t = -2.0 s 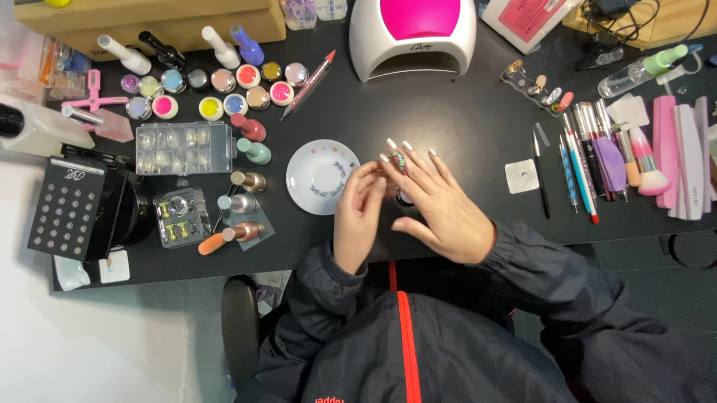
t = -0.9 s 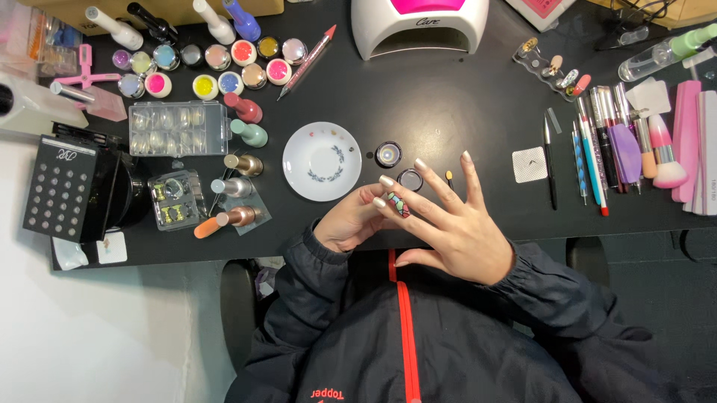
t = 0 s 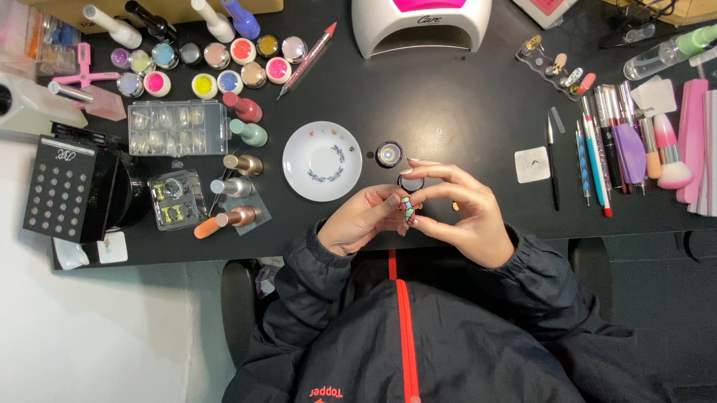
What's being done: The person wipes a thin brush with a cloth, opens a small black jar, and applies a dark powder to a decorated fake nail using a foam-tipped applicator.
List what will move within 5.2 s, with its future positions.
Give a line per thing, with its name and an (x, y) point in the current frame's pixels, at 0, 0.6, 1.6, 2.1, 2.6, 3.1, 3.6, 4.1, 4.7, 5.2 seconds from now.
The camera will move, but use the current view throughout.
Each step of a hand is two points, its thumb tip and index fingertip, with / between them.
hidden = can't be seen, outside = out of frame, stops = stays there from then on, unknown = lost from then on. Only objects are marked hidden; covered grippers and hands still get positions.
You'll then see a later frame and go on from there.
colorful decorated fake nail: (407, 210) (413, 200) (383, 189) (386, 193) (387, 192) (393, 194) (387, 190) stops
foam-tipped applicator: (455, 205) (455, 205) (456, 185) (453, 175) (464, 165) (459, 171) (438, 167) (429, 167) stops
left hand: (402, 197)/(411, 201) (416, 209)/(412, 188) (386, 189)/(386, 179) (390, 195)/(388, 185) (389, 194)/(388, 185) (395, 198)/(393, 191) (388, 191)/(387, 182) stops
right hand: (405, 221)/(410, 203) (414, 199)/(420, 195) (460, 193)/(468, 197) (460, 182)/(455, 180) (479, 162)/(465, 161) (472, 166)/(452, 169) (445, 168)/(434, 170) (434, 169)/(428, 175) stops

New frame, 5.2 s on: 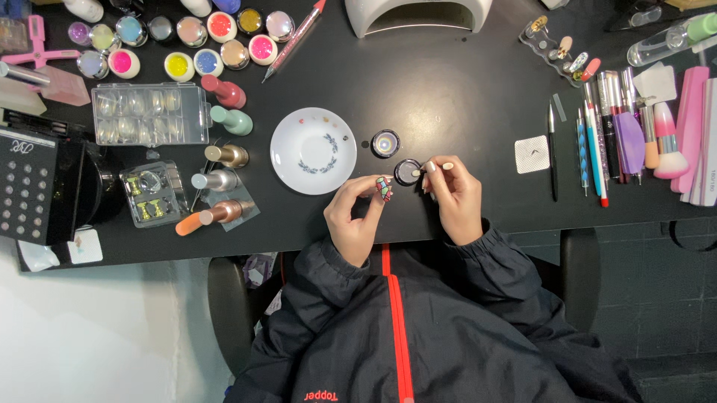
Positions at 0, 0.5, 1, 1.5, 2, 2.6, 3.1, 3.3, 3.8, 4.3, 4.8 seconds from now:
colorful decorated fake nail: (384, 188) (386, 189) (386, 186) (383, 187) (379, 190) (379, 193) (374, 193) (373, 191) (366, 183) stops
foam-tipped applicator: (432, 169) (448, 164) (432, 166) (445, 167) (459, 186) (458, 188) (435, 170) (432, 169) (410, 134) (402, 134) (403, 137)
left hand: (385, 188)/(383, 180) (389, 189)/(386, 183) (386, 186)/(385, 179) (384, 188)/(381, 182) (383, 190)/(380, 183) (381, 190)/(380, 184) (376, 190)/(375, 183) (376, 189)/(374, 183) (368, 182)/(369, 173) stops
right hand: (432, 164)/(425, 169) (452, 154)/(442, 162) (432, 161)/(426, 163) (448, 156)/(447, 165) (468, 179)/(459, 183) (466, 182)/(457, 184) (431, 168)/(432, 166) (431, 164)/(430, 162) (405, 133)/(410, 131) stops

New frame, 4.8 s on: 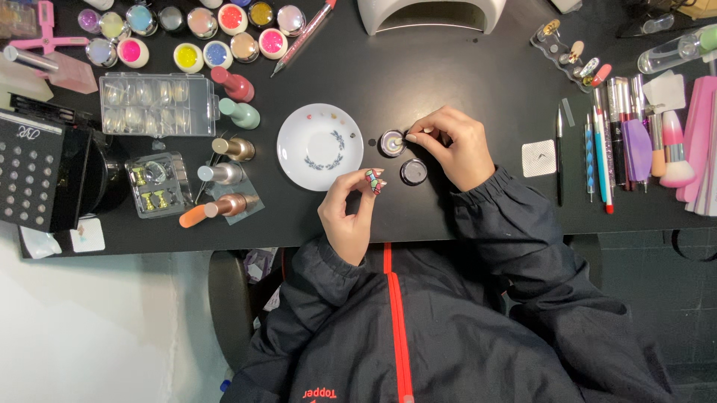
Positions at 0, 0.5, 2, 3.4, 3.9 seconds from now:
colorful decorated fake nail: (373, 181) (373, 182) (375, 184) (407, 202) (382, 180)
foam-tipped applicator: (411, 137) (413, 139) (433, 132) (469, 187) (473, 158)
left hand: (375, 181)/(375, 173) (375, 182)/(374, 172) (378, 182)/(380, 176) (416, 206)/(416, 196) (387, 181)/(394, 172)
right hand: (408, 135)/(413, 133) (407, 135)/(412, 135) (439, 123)/(435, 123) (474, 193)/(463, 181) (478, 164)/(468, 149)

